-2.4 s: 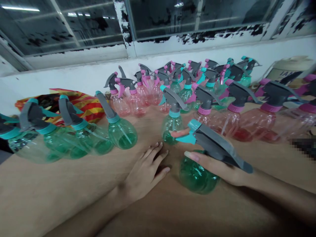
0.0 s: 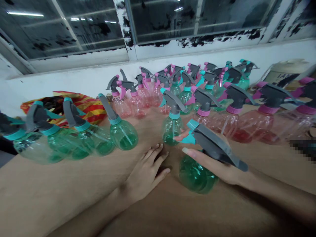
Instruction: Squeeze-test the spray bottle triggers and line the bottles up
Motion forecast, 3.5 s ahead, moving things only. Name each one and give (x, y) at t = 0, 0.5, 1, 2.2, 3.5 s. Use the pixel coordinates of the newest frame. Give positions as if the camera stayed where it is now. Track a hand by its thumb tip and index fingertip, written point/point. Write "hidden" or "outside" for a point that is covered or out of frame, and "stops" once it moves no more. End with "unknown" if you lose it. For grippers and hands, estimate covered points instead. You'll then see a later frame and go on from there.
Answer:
green spray bottle with grey and teal trigger head: (201, 161) (201, 163) (200, 163) (152, 141) (146, 127)
left hand: (169, 170)/(168, 153) (169, 170)/(168, 153) (169, 171)/(167, 154) (142, 203)/(144, 179) (131, 151)/(135, 140)
right hand: (183, 151)/(180, 143) (184, 155)/(178, 138) (182, 173)/(181, 129) (146, 147)/(156, 129) (144, 132)/(154, 117)

